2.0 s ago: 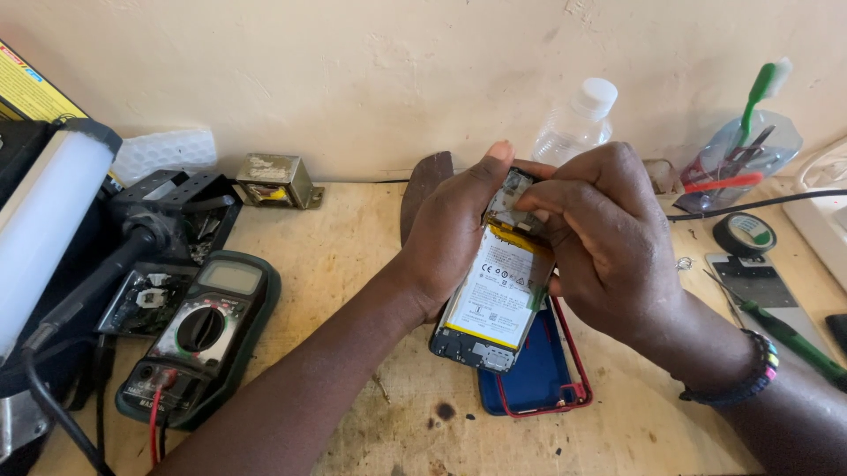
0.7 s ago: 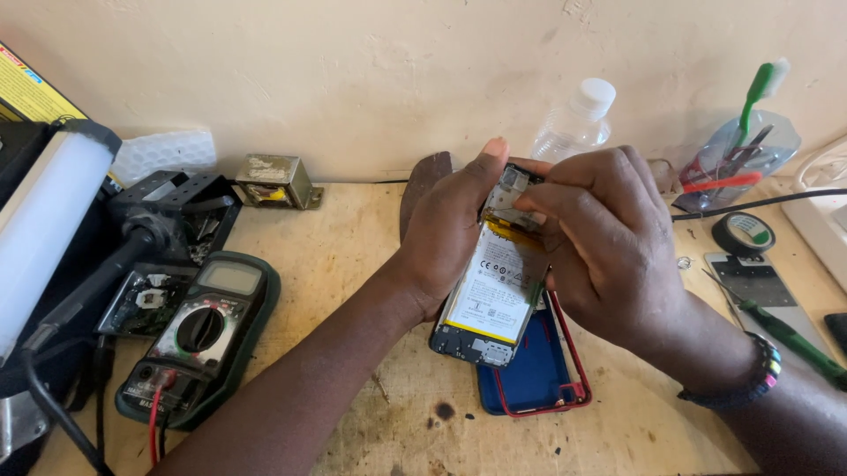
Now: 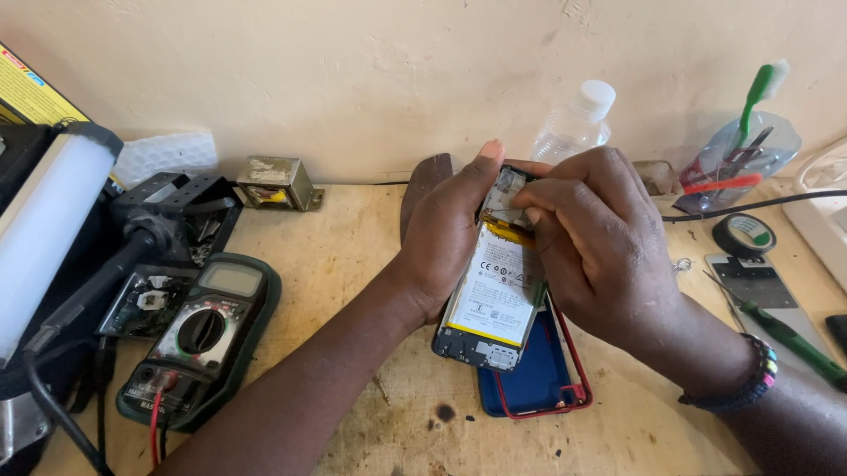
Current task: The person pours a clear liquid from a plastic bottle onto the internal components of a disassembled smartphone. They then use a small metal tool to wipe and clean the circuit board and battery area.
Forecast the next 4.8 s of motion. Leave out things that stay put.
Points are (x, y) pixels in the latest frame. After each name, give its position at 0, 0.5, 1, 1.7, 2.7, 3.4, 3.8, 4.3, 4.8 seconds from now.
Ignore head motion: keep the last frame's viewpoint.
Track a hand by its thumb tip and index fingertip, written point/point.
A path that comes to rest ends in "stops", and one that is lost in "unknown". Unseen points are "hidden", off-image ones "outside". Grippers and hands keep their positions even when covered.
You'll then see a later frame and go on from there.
opened smartphone with exposed battery: (498, 271) (497, 271) (498, 267) (497, 271) (499, 269) (498, 271) (498, 269) (498, 269) (492, 253)
left hand: (493, 146)/(526, 214) (492, 145)/(549, 190) (488, 146)/(555, 175) (490, 149)/(556, 181) (492, 148)/(540, 201) (494, 149)/(551, 189) (494, 146)/(540, 197) (496, 146)/(542, 197) (486, 133)/(551, 166)
right hand: (538, 205)/(524, 194) (538, 207)/(518, 198) (547, 205)/(524, 197) (534, 207)/(520, 202) (539, 203)/(518, 197) (533, 205)/(518, 201) (538, 201)/(519, 197) (538, 201)/(517, 199) (559, 191)/(541, 183)

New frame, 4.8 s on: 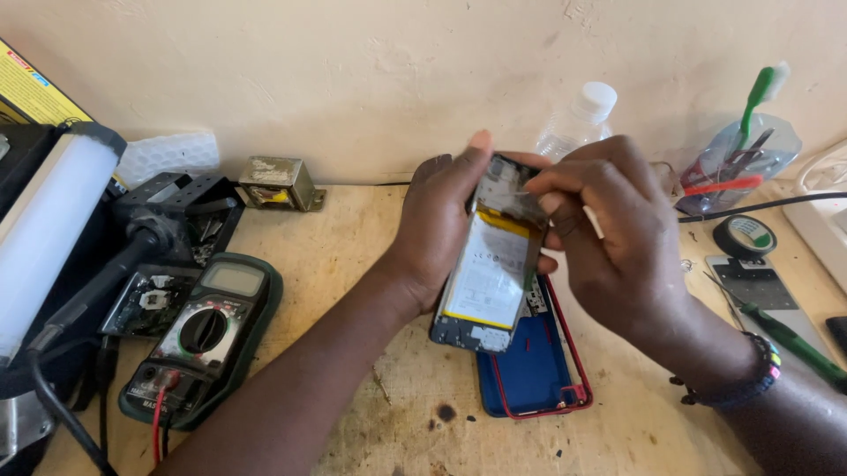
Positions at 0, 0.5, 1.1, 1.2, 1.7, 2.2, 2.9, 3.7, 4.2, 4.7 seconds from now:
opened smartphone with exposed battery: (492, 254) (429, 186) (426, 184) (426, 184) (430, 188) (435, 191) (440, 196) (491, 261) (491, 263) (495, 268)
blue phone back cover with red frame: (533, 335) (533, 335) (528, 333) (529, 333) (577, 330) (640, 324) stops
left hand: (487, 134)/(552, 168) (379, 73)/(455, 87) (370, 71)/(451, 83) (370, 69)/(451, 81) (377, 71)/(457, 86) (386, 76)/(462, 90) (400, 81)/(472, 101) (509, 144)/(547, 183) (517, 147)/(552, 201) (528, 151)/(550, 207)
right hand: (560, 193)/(541, 184) (545, 195)/(538, 193) (476, 294)/(472, 309) (471, 309)/(468, 319) (529, 311)/(532, 328) (528, 247)/(526, 256) (540, 269)/(535, 284) (515, 209)/(515, 199) (515, 212)/(509, 209) (524, 218)/(520, 223)

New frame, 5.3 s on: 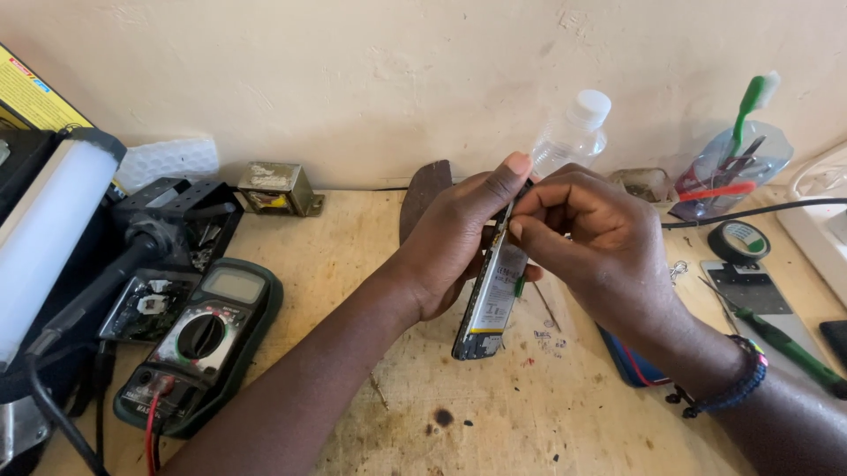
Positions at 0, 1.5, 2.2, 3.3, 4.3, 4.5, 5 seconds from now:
opened smartphone with exposed battery: (495, 272) (452, 212) (456, 214) (453, 212) (447, 203) stops
left hand: (526, 156)/(543, 208) (436, 96)/(503, 122) (434, 99)/(511, 123) (426, 96)/(504, 119) (398, 92)/(472, 109) (396, 97)/(461, 112) (383, 103)/(452, 106)
right hand: (516, 222)/(514, 221) (507, 316)/(501, 325) (511, 310)/(500, 320) (495, 293)/(502, 300) (517, 192)/(490, 201) (508, 185)/(481, 187) (515, 176)/(486, 193)

